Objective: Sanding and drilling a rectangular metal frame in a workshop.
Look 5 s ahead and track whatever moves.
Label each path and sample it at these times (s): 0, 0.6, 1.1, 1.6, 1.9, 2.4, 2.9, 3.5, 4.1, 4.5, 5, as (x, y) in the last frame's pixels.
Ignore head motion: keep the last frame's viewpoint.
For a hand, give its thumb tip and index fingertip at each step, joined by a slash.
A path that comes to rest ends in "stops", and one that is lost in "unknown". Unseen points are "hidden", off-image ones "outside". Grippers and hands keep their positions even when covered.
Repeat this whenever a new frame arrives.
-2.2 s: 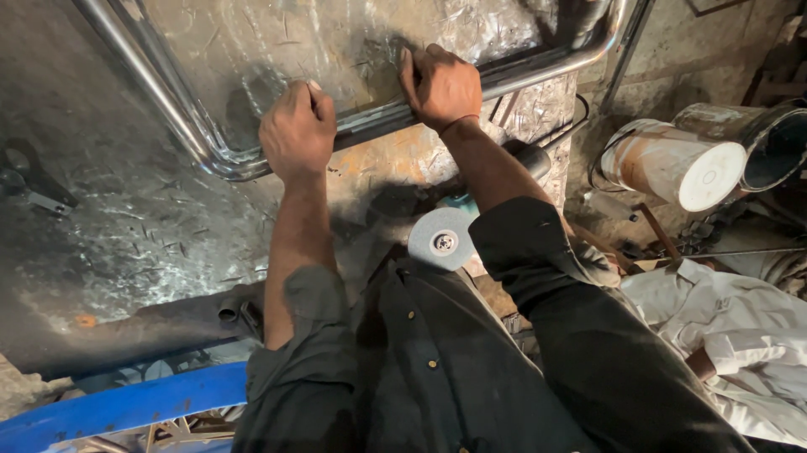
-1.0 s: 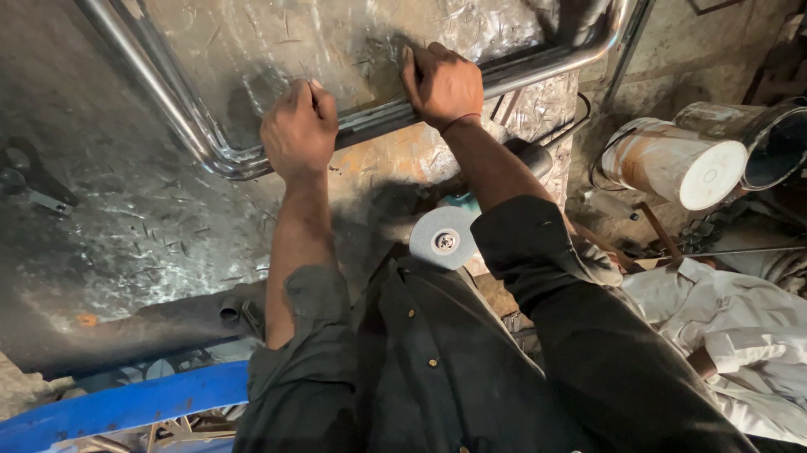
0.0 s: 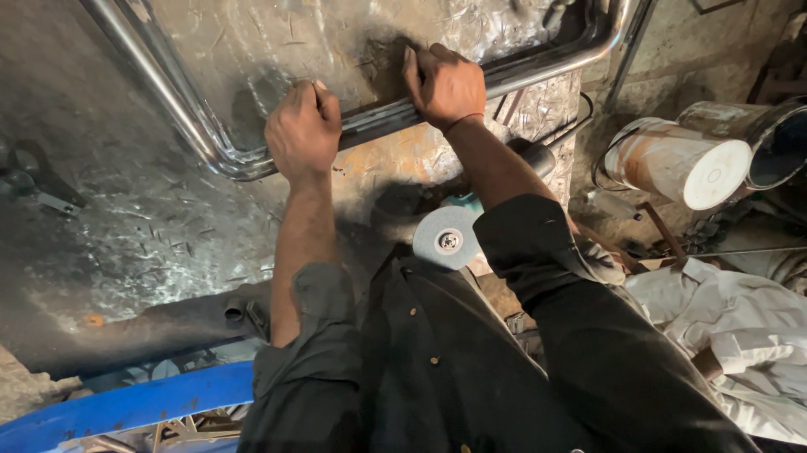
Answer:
left hand: (319, 84)/(314, 101) (318, 85)/(314, 100) (318, 84)/(312, 103) (318, 85)/(314, 101) (318, 85)/(315, 102) (321, 95)/(315, 100) (304, 95)/(298, 102) (301, 98)/(299, 106) (304, 97)/(299, 101) stops
right hand: (408, 52)/(421, 72) (409, 53)/(420, 73) (409, 51)/(421, 73) (409, 53)/(420, 72) (410, 52)/(421, 71) (403, 56)/(414, 72) (389, 50)/(410, 69) (388, 50)/(410, 70) (387, 51)/(405, 68) (387, 52)/(405, 71) (391, 60)/(396, 65)

